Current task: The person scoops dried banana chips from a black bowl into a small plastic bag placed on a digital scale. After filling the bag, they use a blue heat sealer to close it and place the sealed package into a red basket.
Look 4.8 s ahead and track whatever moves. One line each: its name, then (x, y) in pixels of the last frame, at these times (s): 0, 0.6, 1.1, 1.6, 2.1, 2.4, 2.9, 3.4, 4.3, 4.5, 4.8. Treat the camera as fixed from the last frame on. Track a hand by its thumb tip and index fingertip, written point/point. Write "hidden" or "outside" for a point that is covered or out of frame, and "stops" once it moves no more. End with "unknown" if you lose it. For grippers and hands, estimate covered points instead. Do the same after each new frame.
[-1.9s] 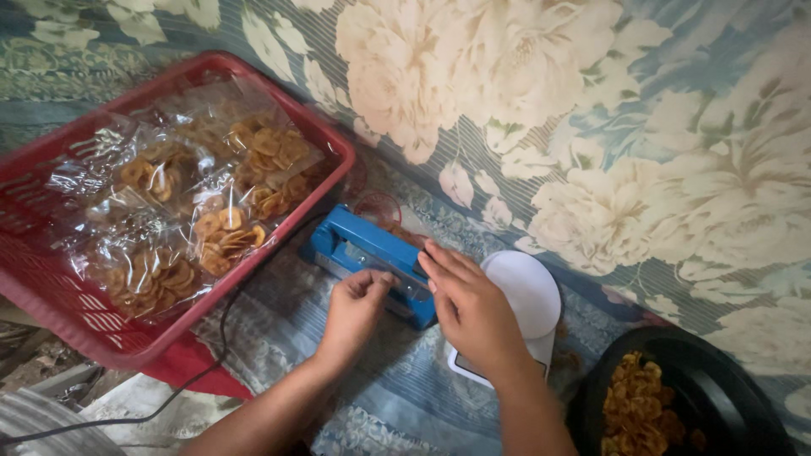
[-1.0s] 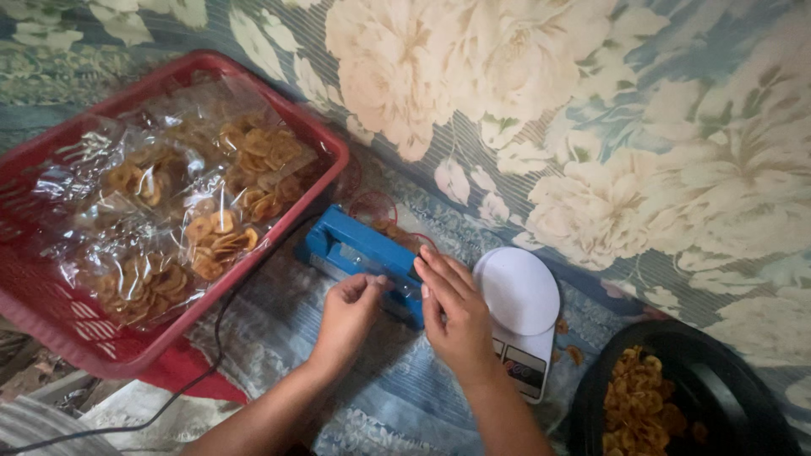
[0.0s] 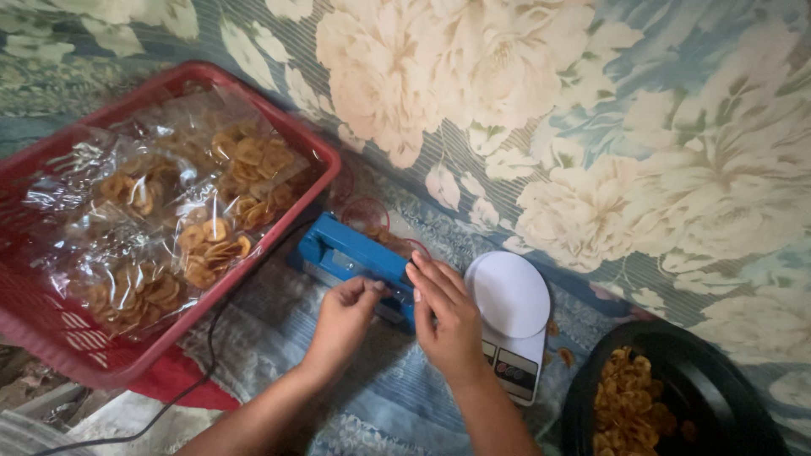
clear packet full of banana chips: (385, 242) (391, 285) (535, 311) (513, 332) (510, 336) (459, 294) (333, 168) stops
small clear plastic bag: hidden hidden hidden hidden hidden hidden (448, 274) (585, 319) (699, 339) (653, 342) (642, 336)
left hand: (378, 287)/(387, 297) (380, 274)/(391, 281) (549, 300)/(541, 314) (531, 309)/(540, 292) (525, 309)/(536, 301) (448, 280)/(464, 260) (245, 127)/(182, 88) (565, 330)/(576, 263) (657, 333)/(618, 331) (664, 330)/(618, 332) (655, 335)/(610, 343)
right hand: (418, 290)/(410, 266) (463, 265)/(473, 222) (507, 326)/(519, 289) (528, 317)/(522, 295) (529, 320)/(520, 303) (542, 333)/(531, 310) (451, 294)/(449, 287) (614, 325)/(615, 324) (782, 378)/outside (630, 360)/(673, 349) (630, 358)/(650, 356)

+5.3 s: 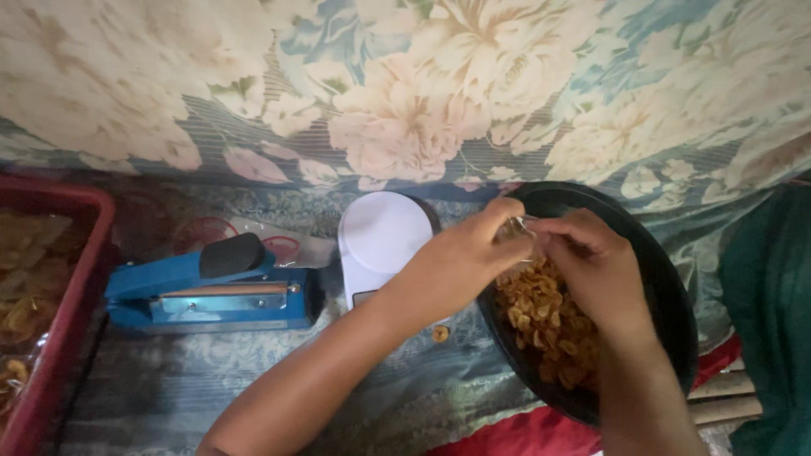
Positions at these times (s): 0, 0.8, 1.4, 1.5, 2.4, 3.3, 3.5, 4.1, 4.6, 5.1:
small clear plastic bag: (520, 247) (488, 262) (462, 318) (451, 321) (473, 315) (470, 300) (468, 282) (487, 280) (484, 281) (489, 285)
handful of banana chips: hidden hidden (513, 270) (510, 268) (512, 274) (511, 261) (518, 242) (488, 230) (489, 236) (495, 237)
left hand: (512, 266)/(526, 247) (462, 257)/(493, 241) (492, 271)/(491, 269) (496, 266)/(485, 267) (499, 269)/(492, 272) (495, 261)/(489, 264) (482, 254)/(482, 246) (491, 237)/(483, 254) (484, 238)/(483, 250) (490, 246)/(487, 253)
right hand: (543, 243)/(537, 229) (550, 298)/(548, 291) (528, 269)/(515, 262) (523, 277)/(510, 262) (524, 282)/(514, 273) (521, 270)/(508, 260) (533, 253)/(525, 240) (505, 252)/(500, 234) (522, 249)/(517, 229) (505, 254)/(510, 235)

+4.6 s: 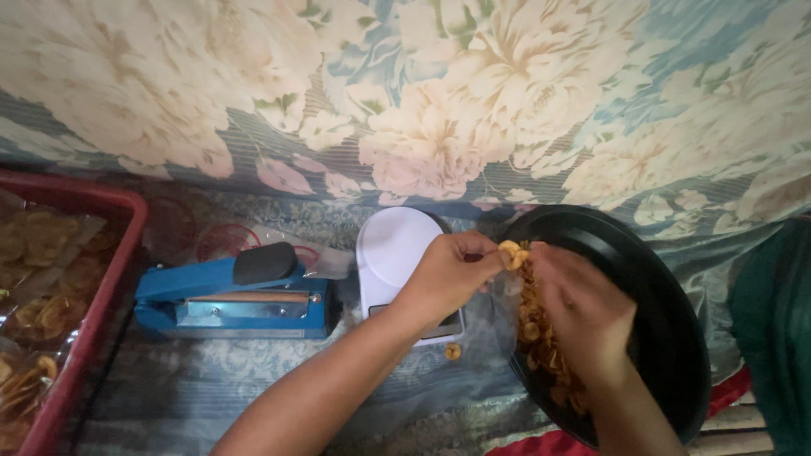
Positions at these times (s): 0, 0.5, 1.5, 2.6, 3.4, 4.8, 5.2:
small clear plastic bag: (504, 298) (510, 302) (495, 267) (483, 256) (487, 260) (505, 271) (503, 278)
handful of banana chips: (513, 255) (518, 256) (529, 241) hidden hidden hidden hidden
left hand: (507, 256)/(504, 268) (512, 264)/(509, 271) (472, 257)/(492, 231) (465, 262)/(476, 225) (468, 263)/(479, 228) (504, 255)/(495, 248) (496, 256)/(485, 256)
right hand: (545, 269)/(542, 249) (528, 273)/(533, 254) (536, 253)/(538, 238) (548, 282)/(550, 272) (551, 265)/(548, 262) (518, 265)/(510, 252) (541, 266)/(527, 251)

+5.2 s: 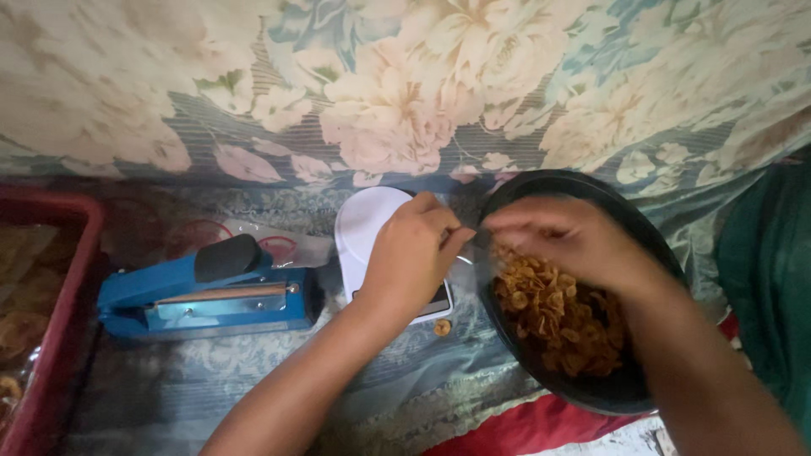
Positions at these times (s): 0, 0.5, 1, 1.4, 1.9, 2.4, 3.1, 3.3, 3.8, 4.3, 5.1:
small clear plastic bag: (474, 256) (468, 236) (469, 238) (462, 238) (454, 213) (463, 220) (469, 237) (471, 237) (464, 231) stops
banana chip: hidden hidden (558, 231) (463, 237) hidden hidden hidden hidden hidden hidden hidden
left hand: (465, 234)/(455, 235) (442, 235)/(461, 215) (434, 234)/(452, 215) (443, 245)/(456, 221) (423, 219)/(431, 191) (437, 229)/(445, 206) (454, 247)/(461, 222) (449, 246)/(458, 219) (438, 241)/(449, 212) stops
right hand: (514, 240)/(499, 226) (571, 250)/(568, 245) (568, 237)/(568, 234) (481, 243)/(481, 229) (538, 289)/(541, 272) (554, 279)/(555, 272) (517, 221)/(507, 215) (515, 216)/(506, 210) (560, 227)/(557, 215) (559, 247)/(559, 242) (516, 259)/(514, 228)

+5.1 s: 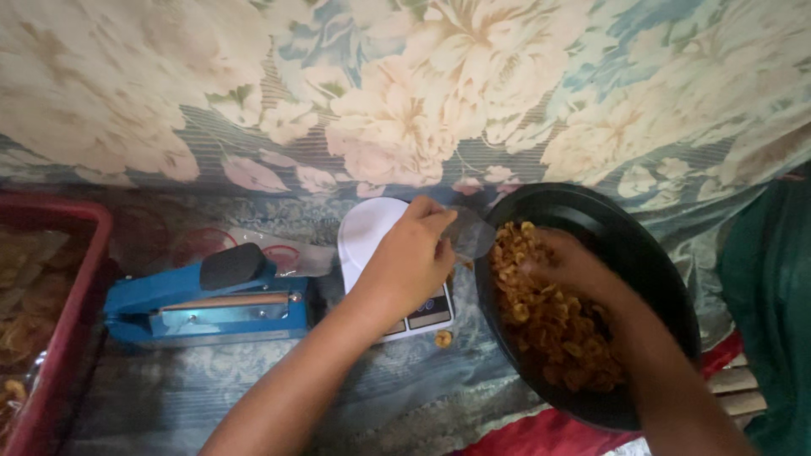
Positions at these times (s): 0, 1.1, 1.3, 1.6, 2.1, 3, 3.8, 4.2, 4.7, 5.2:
small clear plastic bag: (471, 236) (470, 236) (477, 249) (479, 250) (476, 237) (480, 241) stops
banana chip: hidden hidden (528, 250) (494, 240) (558, 237) hidden hidden hidden hidden hidden
left hand: (445, 246)/(456, 216) (443, 246)/(454, 217) (453, 256)/(466, 226) (457, 258)/(468, 228) (450, 249)/(460, 216) (456, 252)/(466, 220) stops
right hand: (522, 267)/(520, 237) (526, 267)/(525, 261) (540, 255)/(538, 249) (507, 243)/(504, 237) (577, 232)/(567, 233) (540, 231)/(538, 218) (523, 266)/(526, 253) (533, 240)/(533, 224) (529, 263)/(517, 241) (534, 237)/(534, 224)

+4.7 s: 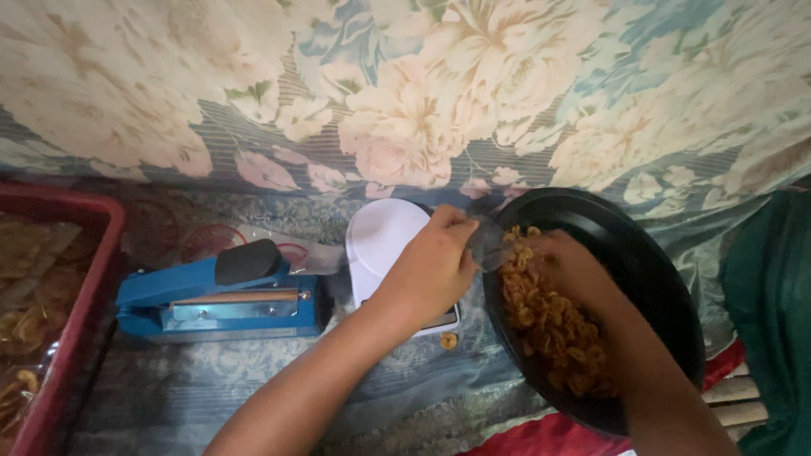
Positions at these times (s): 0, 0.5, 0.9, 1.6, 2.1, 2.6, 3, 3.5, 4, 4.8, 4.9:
right hand: (533, 265)/(522, 242) (542, 239)/(542, 225) (526, 284)/(524, 269) (541, 249)/(537, 230) (528, 284)/(527, 265) (552, 233)/(546, 219) (556, 261)/(561, 246) (566, 246)/(564, 231) (564, 301)/(560, 288) (528, 253)/(516, 240) (540, 244)/(530, 231)

